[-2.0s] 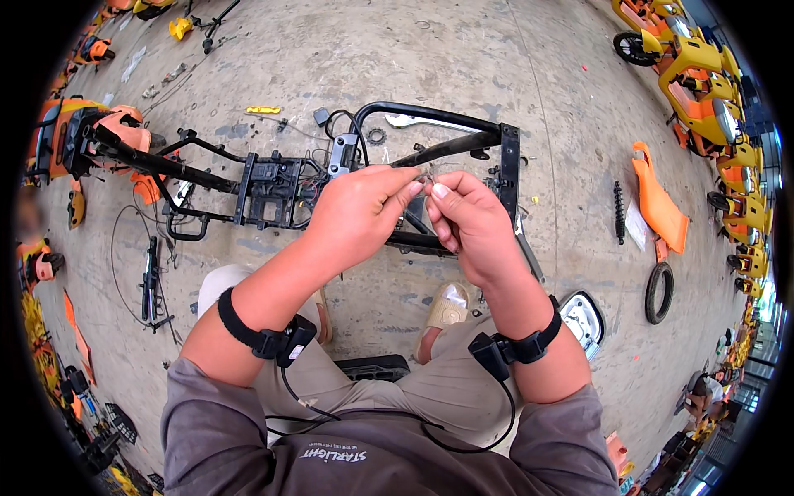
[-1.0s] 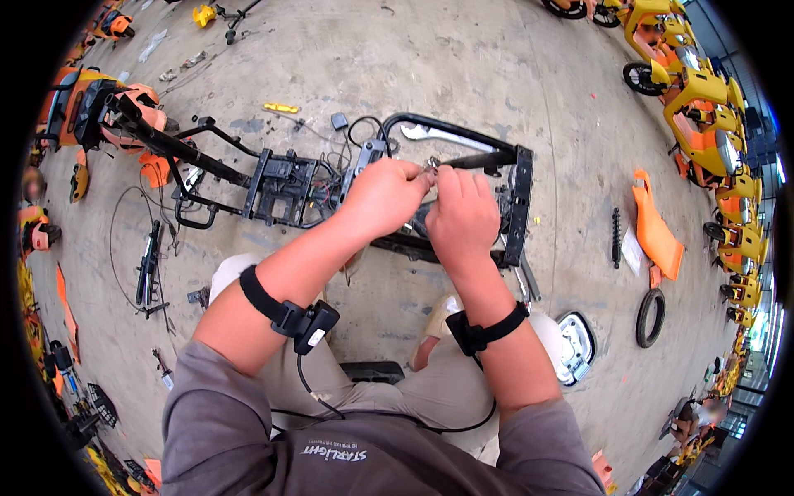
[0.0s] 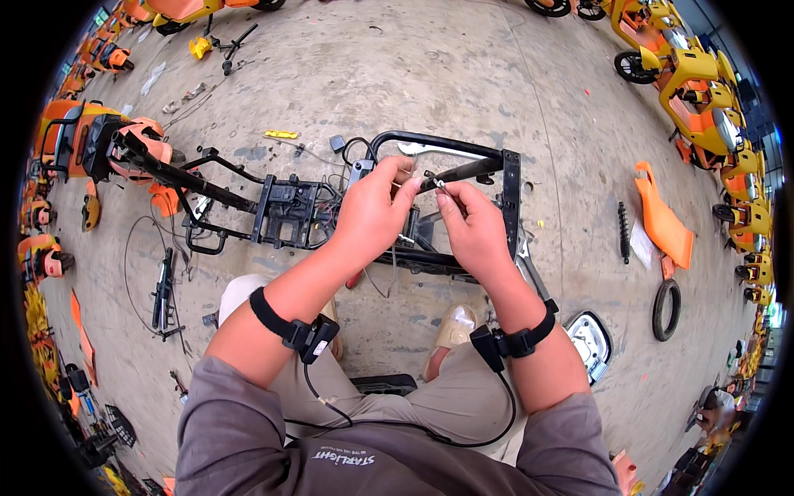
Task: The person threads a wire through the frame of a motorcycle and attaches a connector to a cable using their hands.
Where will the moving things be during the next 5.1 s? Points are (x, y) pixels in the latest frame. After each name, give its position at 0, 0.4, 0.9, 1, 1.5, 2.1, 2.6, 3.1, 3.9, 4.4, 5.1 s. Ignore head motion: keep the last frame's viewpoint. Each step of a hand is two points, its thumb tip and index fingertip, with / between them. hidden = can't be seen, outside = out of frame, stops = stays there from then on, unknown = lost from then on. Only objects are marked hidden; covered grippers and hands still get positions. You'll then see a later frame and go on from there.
thin grey control cable: (397, 242) (425, 188) (437, 194) (440, 194) (403, 247) (394, 250) (424, 205) (421, 218) (399, 237) (421, 241) (425, 255)
small silver wrench: (438, 185) (454, 182) (476, 181) (479, 180) (459, 186) (442, 203) (444, 207) (431, 210) (463, 197) (443, 194) (440, 217)
left hand: (418, 182)/(410, 169) (424, 193)/(419, 189) (429, 204)/(421, 200) (431, 205)/(425, 202) (435, 203)/(438, 203) (423, 195)/(424, 195) (422, 202)/(419, 198) (419, 212)/(419, 210) (402, 179)/(413, 190) (416, 187)/(424, 197) (425, 193)/(426, 193)
right hand: (442, 200)/(443, 193) (444, 191)/(442, 192) (456, 182)/(453, 186) (459, 181)/(455, 188) (449, 190)/(444, 202) (438, 216)/(427, 211) (443, 218)/(432, 212) (438, 219)/(423, 209) (461, 207)/(451, 200) (432, 201)/(421, 201) (418, 228)/(416, 224)

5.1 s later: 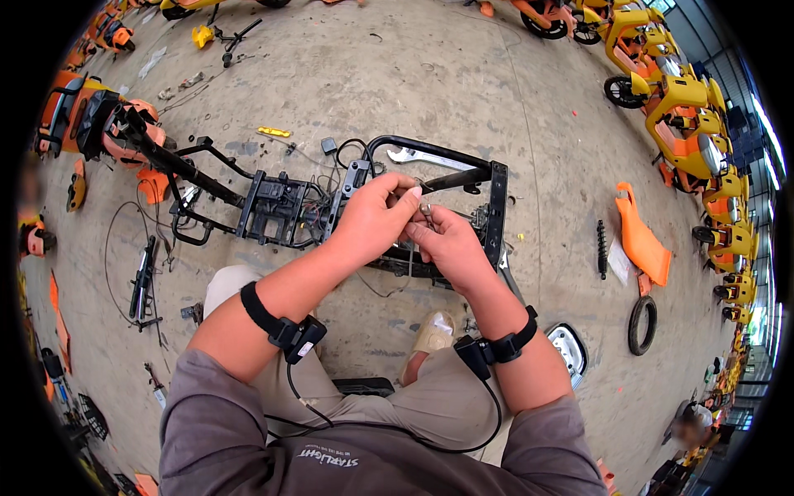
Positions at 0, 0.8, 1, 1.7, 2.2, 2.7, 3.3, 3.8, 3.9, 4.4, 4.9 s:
thin grey control cable: (412, 254) (374, 176) (381, 181) (383, 173) (399, 181) (416, 191) (409, 189) (402, 175) (402, 143) (441, 132) (481, 176)
small silver wrench: (429, 218) hidden hidden hidden hidden (437, 200) (427, 217) (443, 174) (451, 184) (557, 178) (619, 234)
left hand: (417, 195)/(417, 195) (354, 181)/(358, 158) (378, 181)/(370, 163) (379, 163)/(369, 159) (354, 159)/(349, 153) (394, 180)/(390, 177) (387, 169)/(381, 166) (366, 155)/(357, 113) (328, 127)/(320, 98) (319, 140)/(322, 129) (332, 145)/(336, 136)
right hand: (408, 228)/(405, 224) (392, 210)/(390, 204) (388, 210)/(389, 205) (388, 202)/(393, 197) (390, 209)/(394, 202) (434, 206)/(433, 193) (406, 219)/(415, 203) (415, 171)/(410, 176) (450, 146)/(439, 150) (551, 154)/(546, 155) (620, 214)/(614, 217)

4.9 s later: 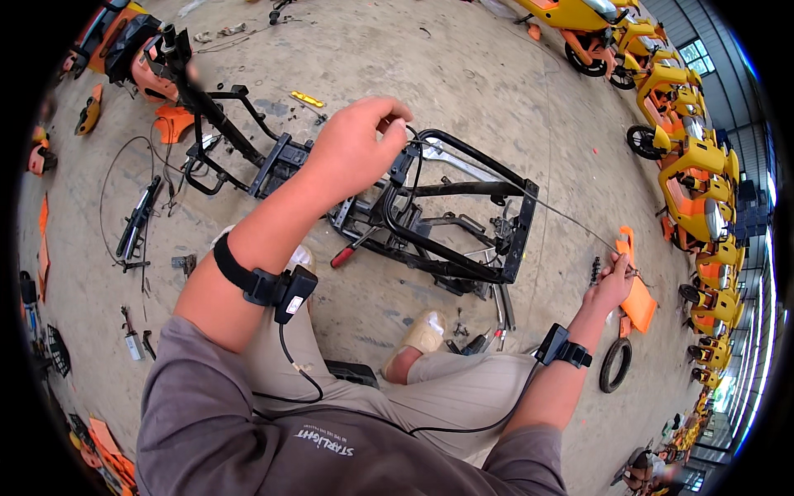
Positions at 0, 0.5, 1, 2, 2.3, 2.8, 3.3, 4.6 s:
thin grey control cable: (521, 191) (521, 194) (517, 193) (507, 181) (517, 186) (522, 188) (510, 182) (489, 165)
small silver wrench: (623, 273) (601, 249) (609, 264) (592, 235) (613, 262) (625, 262) (586, 233) (558, 201)
left hand: (400, 125)/(403, 118) (400, 137)/(400, 131) (388, 132)/(386, 127) (393, 146)/(389, 140) (395, 148)/(391, 142) (396, 147)/(392, 141) (399, 154)/(394, 148) (405, 166)/(400, 159)
right hand: (627, 255)/(621, 256) (603, 241)/(599, 245) (609, 249)/(604, 253) (588, 221)/(583, 225) (618, 242)/(610, 243) (625, 238)/(620, 240) (594, 222)/(589, 226) (556, 192)/(551, 193)

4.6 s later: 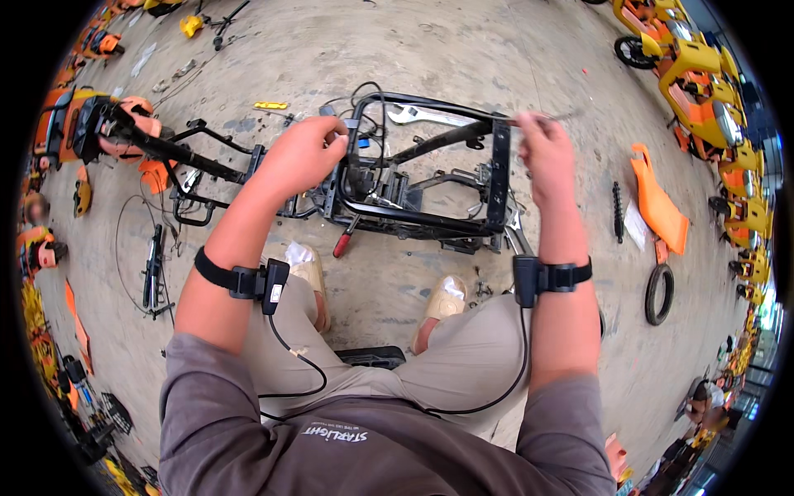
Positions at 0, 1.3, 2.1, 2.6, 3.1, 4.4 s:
thin grey control cable: (434, 109) (458, 79) (392, 136) (301, 206) (336, 175) (436, 249)
small silver wrench: (531, 125) (598, 159) (468, 156) (350, 212) hidden (490, 229)
left hand: (344, 142)/(341, 136) (378, 181)/(378, 154) (400, 218)/(403, 196) (249, 199)/(250, 176) (292, 222)/(284, 188) (412, 264)/(405, 257)
right hand: (524, 115)/(521, 119) (599, 134)/(592, 142) (458, 144)/(464, 138) (339, 209)/(342, 200) (296, 179)/(276, 189) (457, 233)/(459, 233)

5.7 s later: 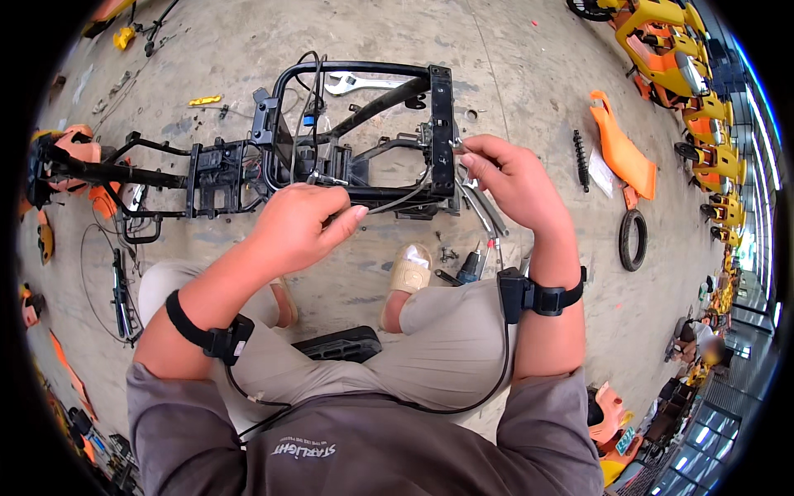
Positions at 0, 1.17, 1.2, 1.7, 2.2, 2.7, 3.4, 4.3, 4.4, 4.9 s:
thin grey control cable: (395, 203) (399, 195) (398, 194) (399, 160) (408, 153) (397, 172) (390, 182) (392, 185) (397, 189) (410, 209)
small silver wrench: (459, 146) (456, 153) (454, 153) (449, 149) (474, 148) (467, 143) (476, 148) (466, 154) (466, 153) (473, 149)
left hand: (363, 217)/(331, 221) (365, 192)/(341, 230) (366, 188)/(342, 228) (369, 170)/(367, 203) (366, 187)/(375, 170) (362, 187)/(363, 177) (342, 183)/(342, 172) (345, 192)/(344, 181) (350, 197)/(349, 186) (375, 231)/(374, 218)
right hand: (469, 160)/(465, 151) (455, 172)/(463, 165) (450, 175)/(458, 166) (439, 178)/(446, 171) (453, 166)/(459, 165) (461, 145)/(456, 146) (485, 129)/(470, 129) (460, 147)/(457, 150) (460, 149)/(458, 152) (449, 169)/(456, 167)

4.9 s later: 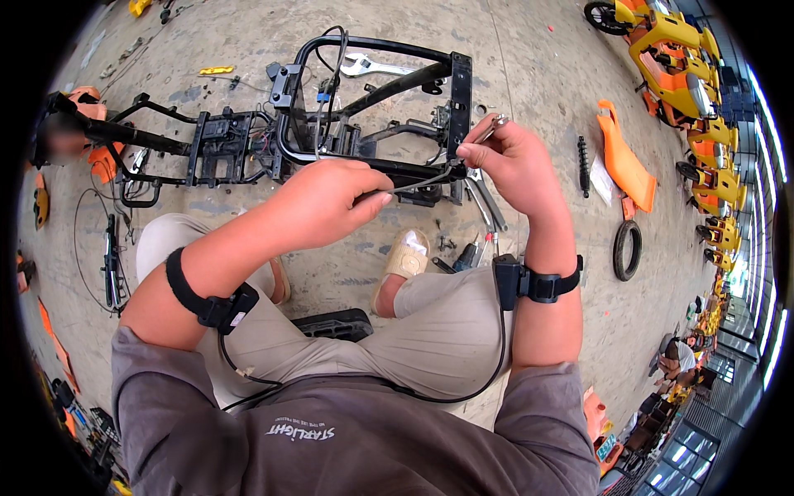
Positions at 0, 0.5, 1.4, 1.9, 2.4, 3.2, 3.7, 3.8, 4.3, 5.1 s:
small silver wrench: (486, 133) (474, 148) (478, 158) (479, 169) (472, 161) (484, 143) (484, 143) (481, 145) (480, 142) (481, 151)
left hand: (383, 203)/(382, 191) (391, 214)/(396, 201) (377, 195)/(380, 183) (377, 192)/(378, 182) (378, 193)/(379, 185) (378, 193)/(379, 184) (379, 189)/(378, 182) (379, 189)/(376, 181) (383, 186)/(377, 183) (381, 185)/(372, 186)
right hand: (461, 150)/(468, 149) (461, 158)/(465, 157) (491, 165)/(490, 162) (489, 179)/(488, 177) (497, 172)/(488, 163) (494, 178)/(480, 168) (500, 174)/(480, 160) (496, 174)/(477, 162) stops

